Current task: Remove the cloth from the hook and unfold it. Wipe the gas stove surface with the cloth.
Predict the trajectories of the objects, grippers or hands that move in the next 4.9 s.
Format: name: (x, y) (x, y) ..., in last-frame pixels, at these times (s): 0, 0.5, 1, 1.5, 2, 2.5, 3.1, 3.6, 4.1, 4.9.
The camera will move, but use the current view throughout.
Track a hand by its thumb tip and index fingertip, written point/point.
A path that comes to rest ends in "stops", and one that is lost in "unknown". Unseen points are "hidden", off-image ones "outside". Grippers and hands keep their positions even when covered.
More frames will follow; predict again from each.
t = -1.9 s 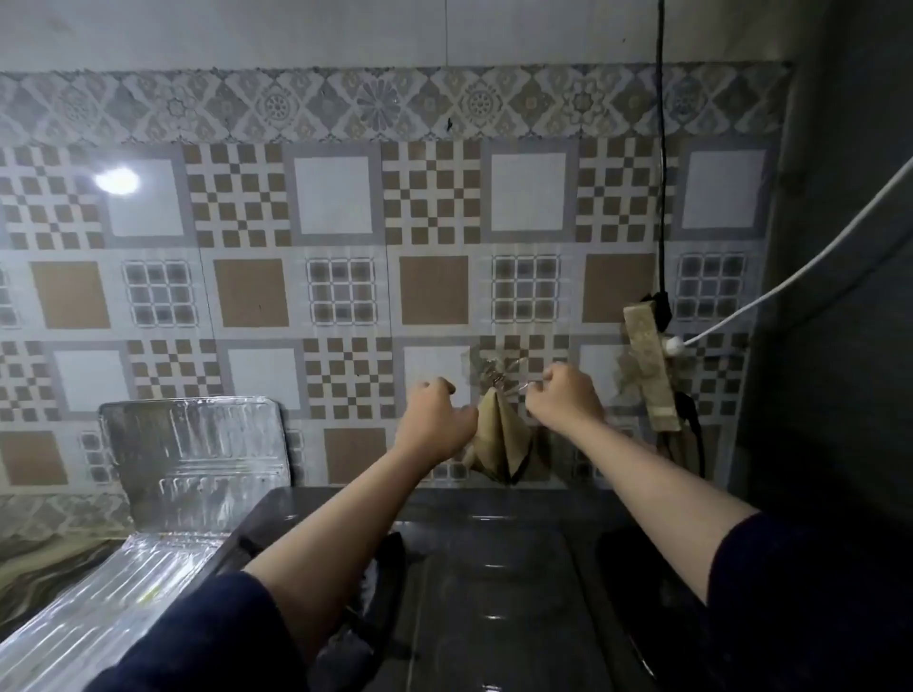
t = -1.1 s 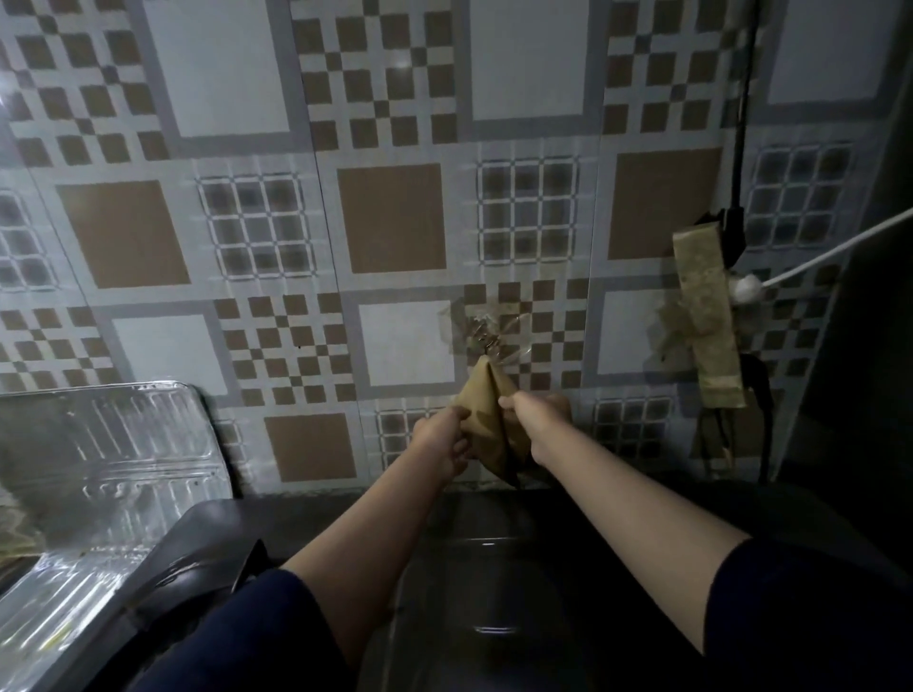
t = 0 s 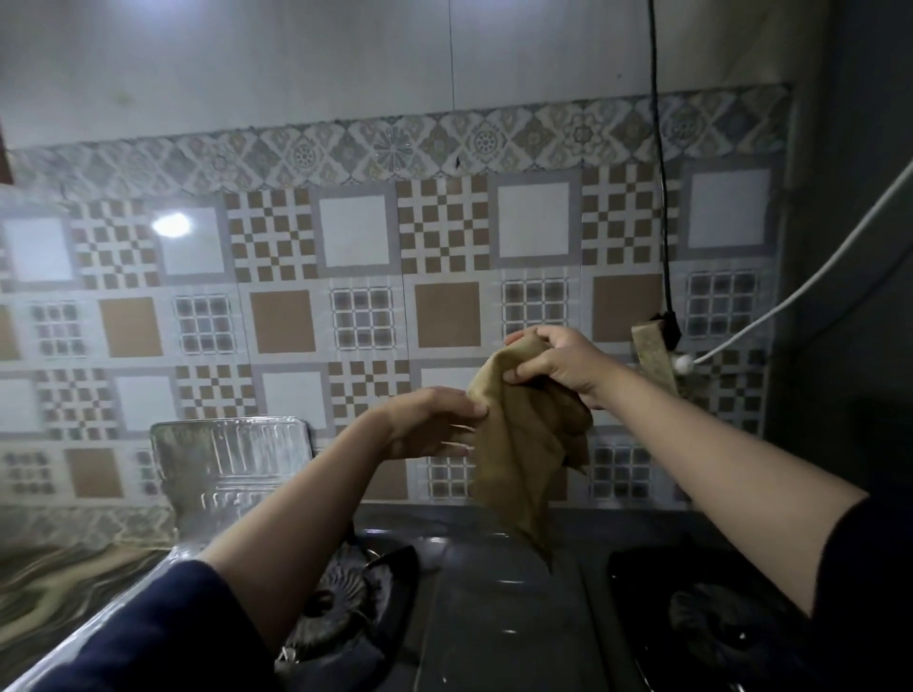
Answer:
tan cleaning cloth: (525, 435) (525, 474) (485, 483) (464, 483) (477, 495) (412, 504) (195, 591) (173, 615) (192, 631) (180, 604)
left hand: (493, 418)/(495, 419) (478, 438)/(487, 444) (464, 418)/(480, 427) (414, 431)/(414, 428) (435, 439)/(422, 446) (370, 450)/(378, 456) (172, 575)/(179, 545) (170, 561)/(136, 613) (127, 586)/(134, 590) outside
right hand: (505, 379)/(501, 348) (525, 414)/(515, 372) (513, 417)/(507, 424) (499, 473)/(499, 464) (494, 455)/(480, 470) (412, 466)/(399, 483) (208, 562)/(169, 581) (195, 584)/(154, 598) (232, 589)/(227, 582) (188, 626)/(167, 594)

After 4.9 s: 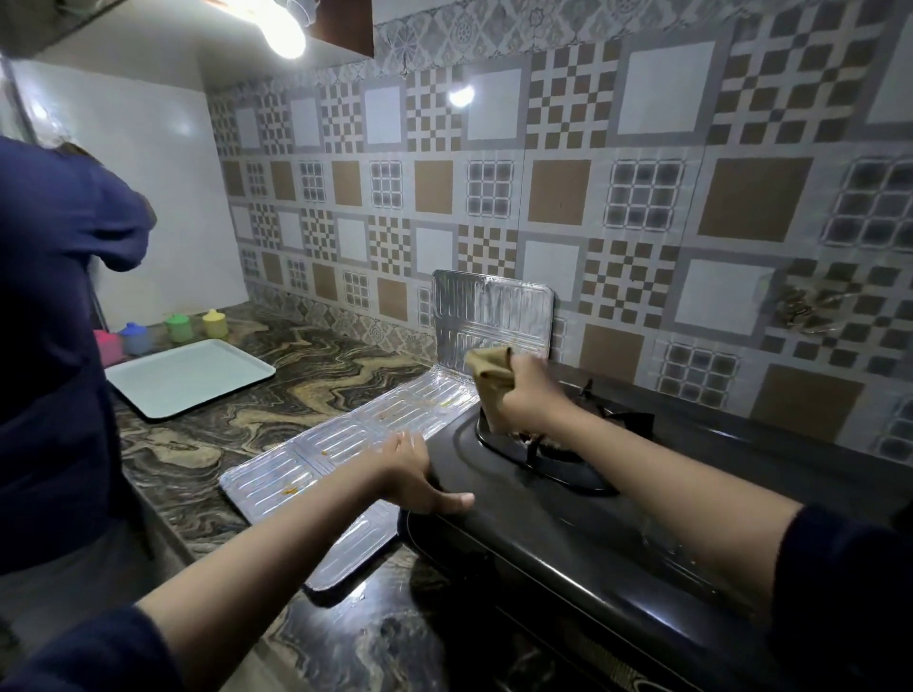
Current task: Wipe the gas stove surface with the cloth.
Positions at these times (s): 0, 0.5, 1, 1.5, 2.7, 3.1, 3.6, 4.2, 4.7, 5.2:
tan cleaning cloth: (491, 381) (442, 447) (470, 481) (519, 506) (706, 591) (717, 393) (666, 420) (663, 466) (656, 505) (658, 543)
left hand: (475, 495)/(425, 447) (482, 513)/(413, 437) (479, 519)/(411, 440) (479, 516)/(412, 441) (552, 484)/(486, 450) stops
right hand: (496, 396)/(481, 373) (470, 459)/(437, 428) (513, 490)/(465, 465) (555, 514)/(490, 486) (739, 589)/(666, 588) (743, 410)/(723, 404) (671, 433)/(665, 405) (671, 478)/(652, 439) (667, 522)/(636, 472) (677, 557)/(622, 500)

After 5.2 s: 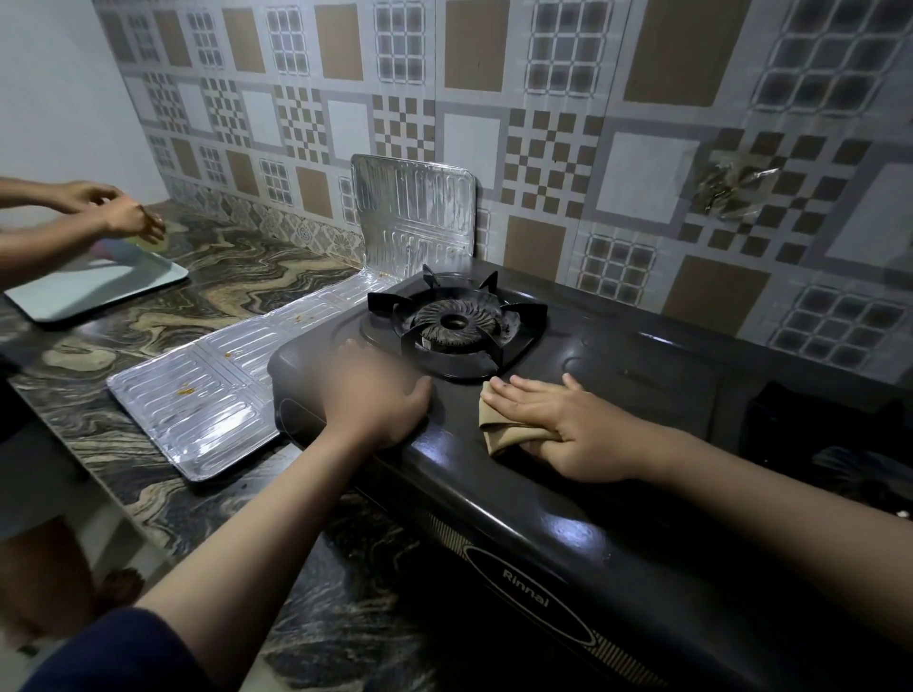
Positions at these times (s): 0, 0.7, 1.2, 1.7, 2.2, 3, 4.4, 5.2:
tan cleaning cloth: (509, 427) (506, 463) (563, 468) (649, 347) (604, 333) (566, 405) (578, 498) (718, 360)
left hand: (424, 376)/(365, 344) (425, 376)/(366, 345) (425, 374)/(367, 342) (533, 460)/(513, 381) (541, 480)/(521, 378) (540, 510)/(521, 380) (530, 542)/(513, 380) (590, 469)/(572, 368)
right hand: (524, 439)/(481, 386) (538, 465)/(466, 456) (587, 457)/(543, 473) (653, 333)/(635, 340) (608, 340)/(600, 313) (567, 419)/(551, 371) (630, 532)/(565, 507) (726, 341)/(723, 358)

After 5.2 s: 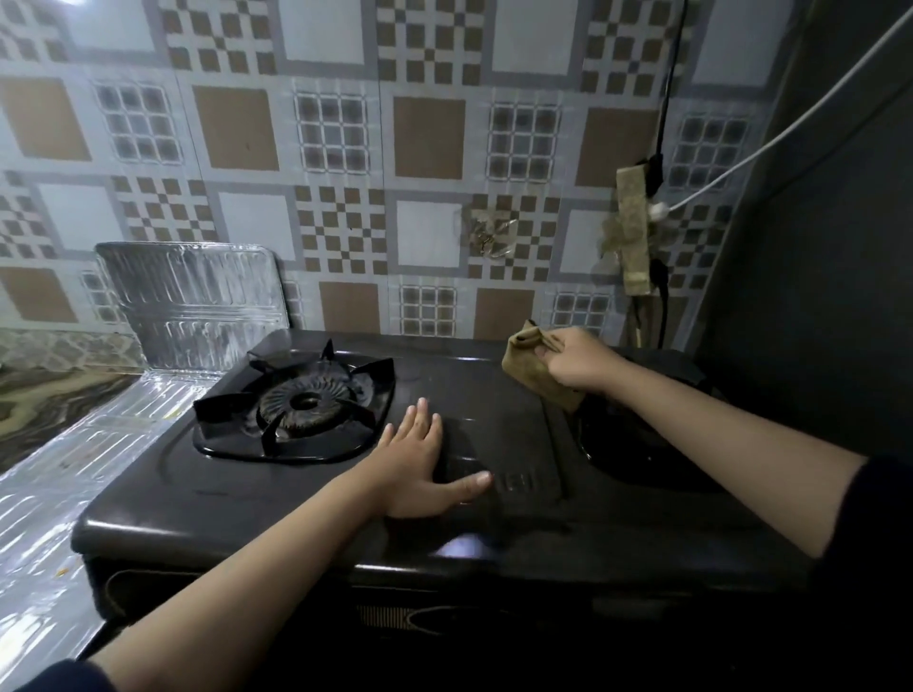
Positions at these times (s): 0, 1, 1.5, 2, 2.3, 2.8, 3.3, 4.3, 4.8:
tan cleaning cloth: (535, 364) (494, 395) (505, 452) (510, 492) (527, 535) (790, 463) (766, 498) (620, 520) (519, 522)
left hand: (488, 484)/(437, 406) (469, 430)/(440, 388) stops
right hand: (536, 349)/(536, 361) (525, 407)/(489, 370) (552, 471)/(499, 418) (565, 520)/(503, 451) (592, 562)/(509, 496) (813, 499)/(798, 465) (772, 519)/(778, 475) (619, 537)/(629, 480) (515, 545)/(526, 482)

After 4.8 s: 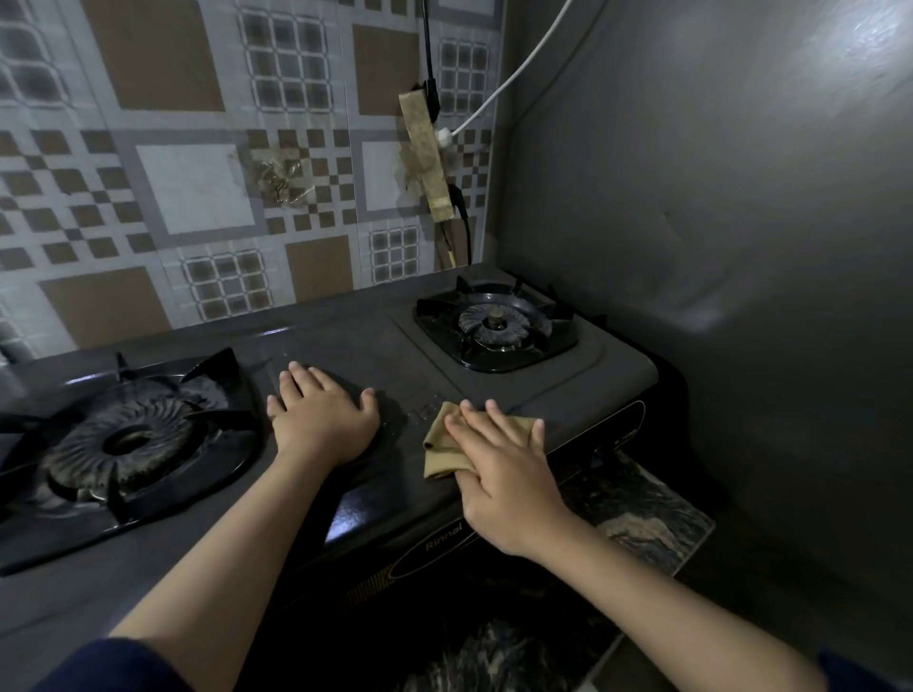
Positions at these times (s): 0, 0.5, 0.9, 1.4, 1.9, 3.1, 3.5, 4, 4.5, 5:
tan cleaning cloth: (454, 442) (432, 337) (359, 286) (357, 324) (384, 358) (346, 280) (261, 338) (342, 321) (418, 295) (413, 291)
left hand: (367, 388)/(308, 366) (366, 388)/(308, 363) (365, 389)/(308, 361) (367, 387)/(308, 362) (368, 389)/(307, 363) (369, 388)/(295, 350) (368, 393)/(290, 358) (389, 382)/(291, 363) stops
right hand: (460, 461)/(444, 408) (434, 320)/(432, 331) (377, 301)/(378, 297) (377, 340)/(379, 331) (409, 372)/(412, 359) (370, 279)/(356, 291) (292, 323)/(260, 333) (368, 297)/(323, 320) (432, 275)/(407, 299) (427, 277)/(420, 292)

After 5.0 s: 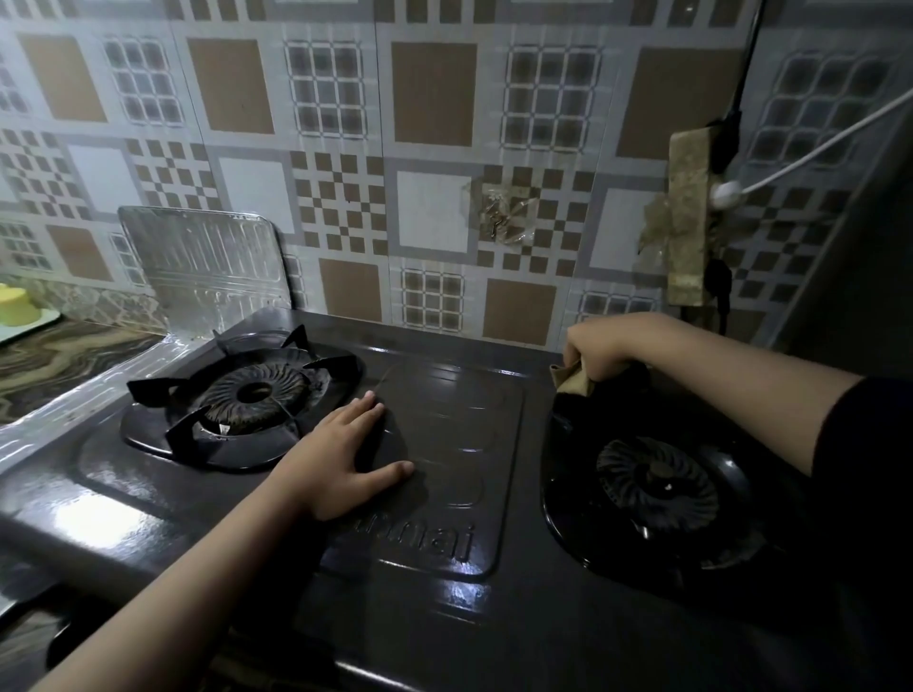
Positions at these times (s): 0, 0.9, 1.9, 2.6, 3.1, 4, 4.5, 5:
tan cleaning cloth: (572, 378) (637, 373) (657, 378) (712, 397) (447, 347) (520, 337) (314, 296) (195, 339)
left hand: (410, 471)/(383, 393) (408, 472)/(384, 394) (408, 470)/(382, 392) (413, 466)/(384, 395) (412, 474)/(381, 390) (398, 457)/(382, 407) (158, 444)/(96, 384) (123, 458)/(97, 398)
right hand: (596, 368)/(584, 383) (660, 376)/(641, 385) (688, 388)/(659, 383) (729, 391)/(734, 394) (464, 348)/(449, 342) (538, 341)/(517, 334) (333, 298)/(311, 294) (198, 336)/(189, 345)

